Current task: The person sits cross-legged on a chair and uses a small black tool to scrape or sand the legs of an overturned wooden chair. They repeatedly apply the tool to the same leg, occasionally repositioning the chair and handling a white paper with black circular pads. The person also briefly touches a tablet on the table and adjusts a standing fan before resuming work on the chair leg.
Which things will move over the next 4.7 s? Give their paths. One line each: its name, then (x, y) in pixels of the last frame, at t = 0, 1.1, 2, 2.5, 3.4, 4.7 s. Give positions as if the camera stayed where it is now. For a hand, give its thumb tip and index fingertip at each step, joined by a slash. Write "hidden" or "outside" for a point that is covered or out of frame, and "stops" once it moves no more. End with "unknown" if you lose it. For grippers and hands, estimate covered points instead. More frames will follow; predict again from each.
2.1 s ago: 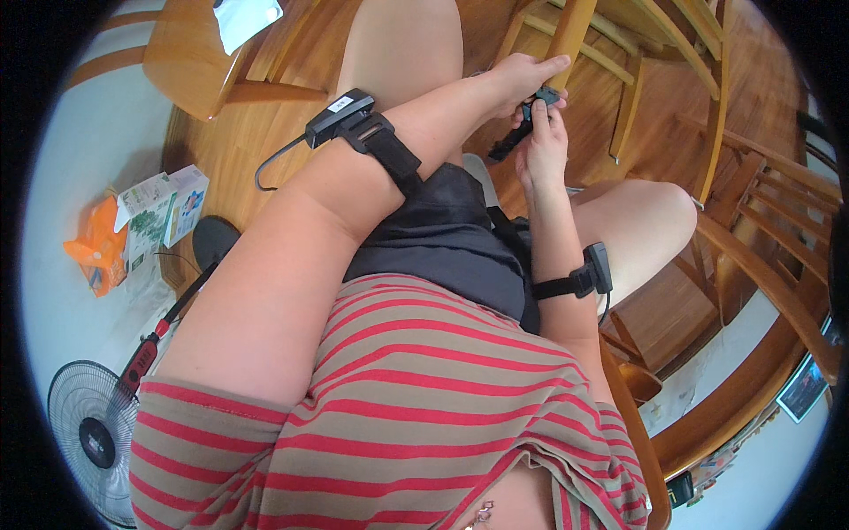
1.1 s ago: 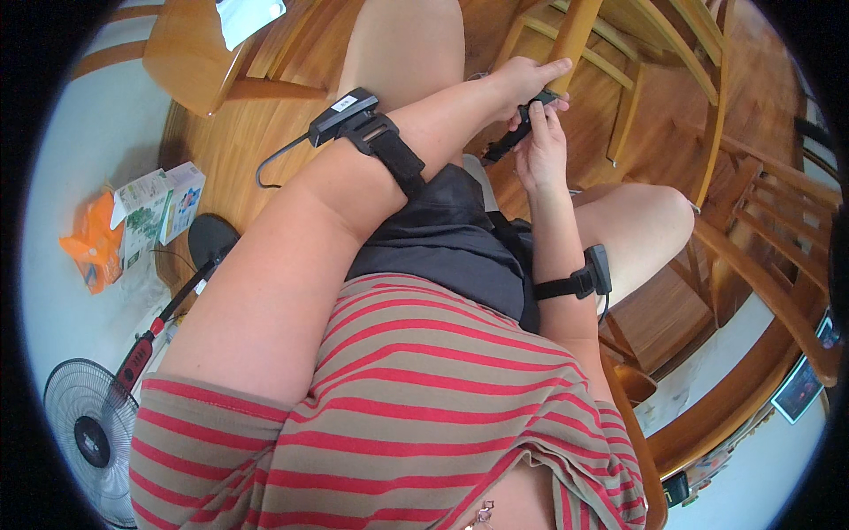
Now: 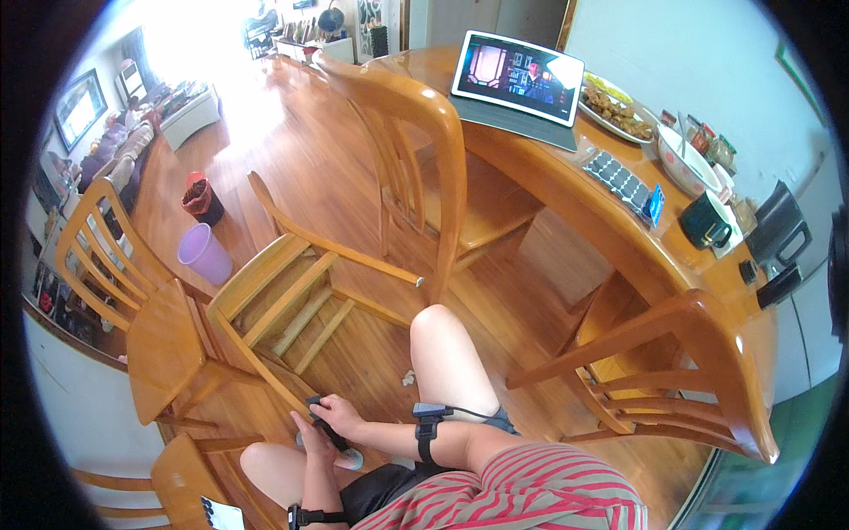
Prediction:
black scraper tool: (326, 427) (327, 437) (327, 436) (330, 434) (346, 418) (349, 424)
right hand: (311, 406)/(316, 409) (577, 136)/(574, 111) (582, 124)/(586, 103) (333, 398)/(333, 388) (336, 411)/(334, 414) (333, 432)/(331, 423)

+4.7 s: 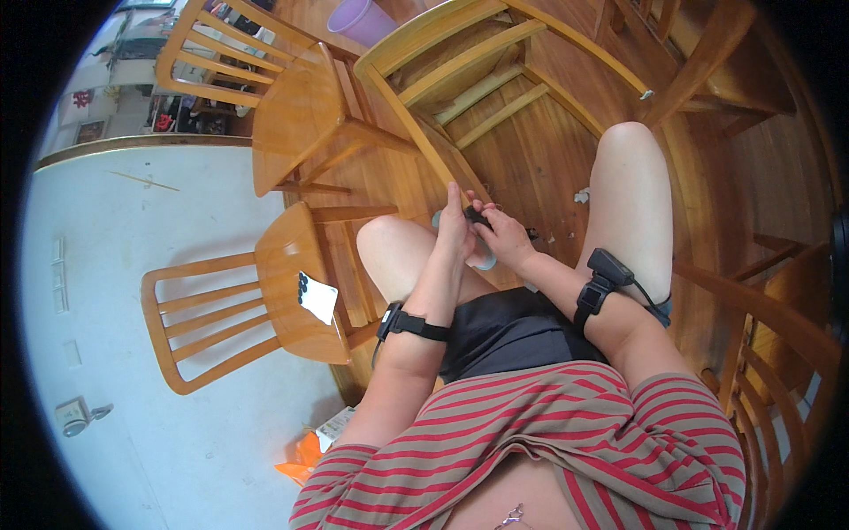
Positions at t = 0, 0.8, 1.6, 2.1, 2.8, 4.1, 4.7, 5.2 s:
black scraper tool: (501, 225) (509, 215) stops

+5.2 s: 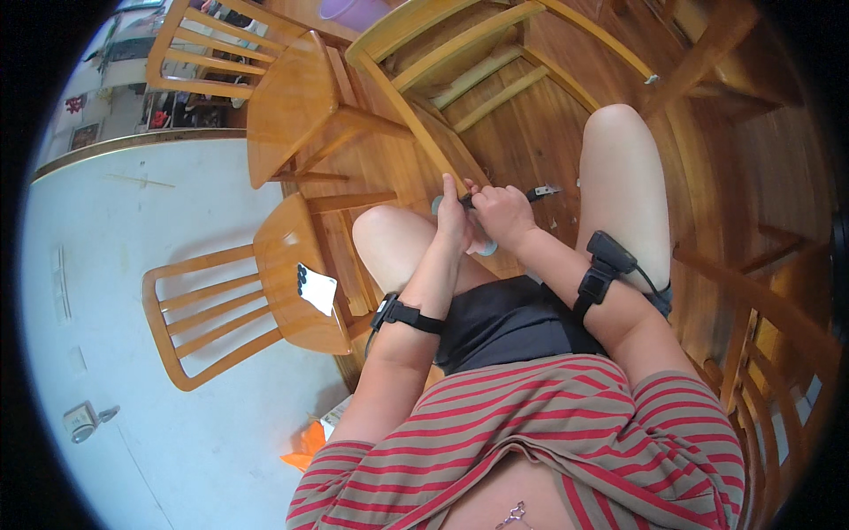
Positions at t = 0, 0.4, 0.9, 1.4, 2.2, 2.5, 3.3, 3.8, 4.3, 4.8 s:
black scraper tool: (508, 196) (511, 196) (508, 194) (541, 194) (488, 217) (482, 231) (510, 200) (527, 201) (631, 184) (663, 190)
left hand: (443, 175)/(469, 184) (440, 175)/(470, 183) (448, 178)/(473, 184) (448, 194)/(490, 198) (438, 179)/(464, 178) (445, 176)/(470, 182) (322, 376)/(321, 359) (393, 441)/(393, 436) (423, 309)/(385, 303) (416, 336)/(384, 322)
right hand: (479, 206)/(481, 204) (483, 209)/(484, 199) (481, 205)/(486, 206) (511, 208)/(517, 196) (472, 209)/(470, 208) (464, 208)/(461, 214) (493, 171)/(491, 174) (498, 167)/(504, 177) (627, 157)/(627, 144) (655, 152)/(659, 143)

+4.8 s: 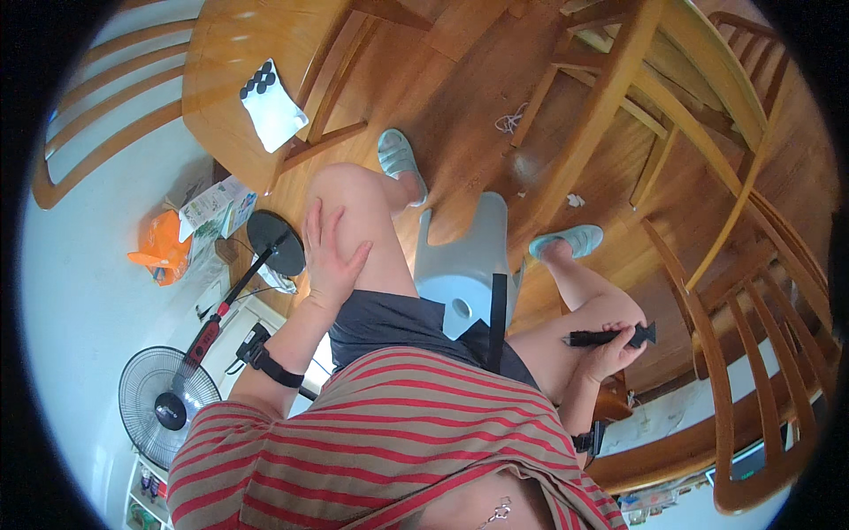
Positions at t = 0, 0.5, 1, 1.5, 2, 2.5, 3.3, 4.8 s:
black scraper tool: (608, 338) (547, 436) (591, 424) (415, 435) (387, 469) (388, 474) (404, 466) (564, 489)
black and red standing fan: (171, 409) (171, 409) (171, 409) (167, 390) (172, 381) (160, 415) (166, 450) (187, 502)
left hand: (365, 245)/(340, 209) (357, 288)/(337, 254) (285, 405)/(287, 402) (164, 401)/(164, 395) (166, 383)/(166, 381) (142, 411)/(146, 400) (171, 446)/(152, 438) (151, 441)/(141, 425)
right hand: (630, 326)/(637, 322) (586, 428)/(580, 424) (622, 422)/(618, 412) (411, 444)/(416, 433) (374, 482)/(382, 470) (377, 484)/(383, 475) (399, 470)/(404, 464) (586, 489)/(577, 485)

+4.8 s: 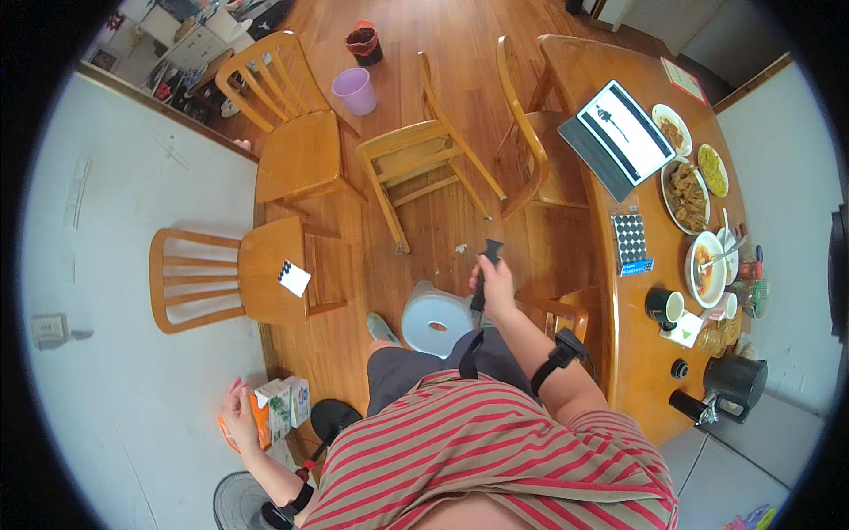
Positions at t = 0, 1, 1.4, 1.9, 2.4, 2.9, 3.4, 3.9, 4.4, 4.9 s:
black scraper tool: (484, 276) (456, 232) (431, 248) (408, 259) stops
left hand: (241, 394)/(238, 384) (375, 227)/(378, 232) (387, 224)/(397, 227) (390, 225)/(396, 229) (389, 223)/(393, 233) stops
right hand: (482, 258)/(482, 265) (457, 217)/(455, 222) (427, 234)/(426, 240) (402, 249)/(402, 255) (396, 250)/(397, 253) stops

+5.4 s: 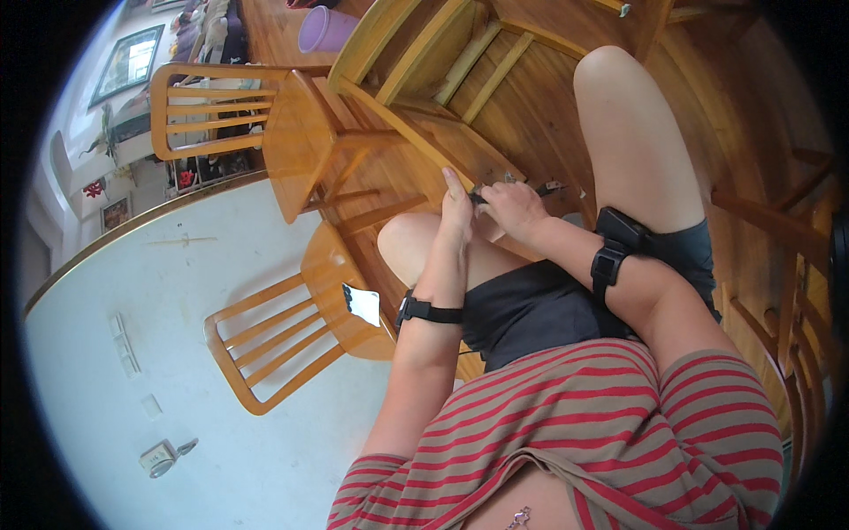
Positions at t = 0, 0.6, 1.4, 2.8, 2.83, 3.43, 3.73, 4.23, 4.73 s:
black scraper tool: (516, 193) (516, 191) (514, 190) (506, 209) (506, 208) (515, 206) (523, 194) (521, 175) (519, 175)
right hand: (485, 207)/(488, 197) (486, 204)/(491, 195) (485, 206)/(490, 197) (477, 207)/(482, 205) (478, 208)/(483, 206) (481, 207)/(486, 200) (490, 204)/(491, 195) (494, 190)/(496, 189) (493, 195)/(495, 189)

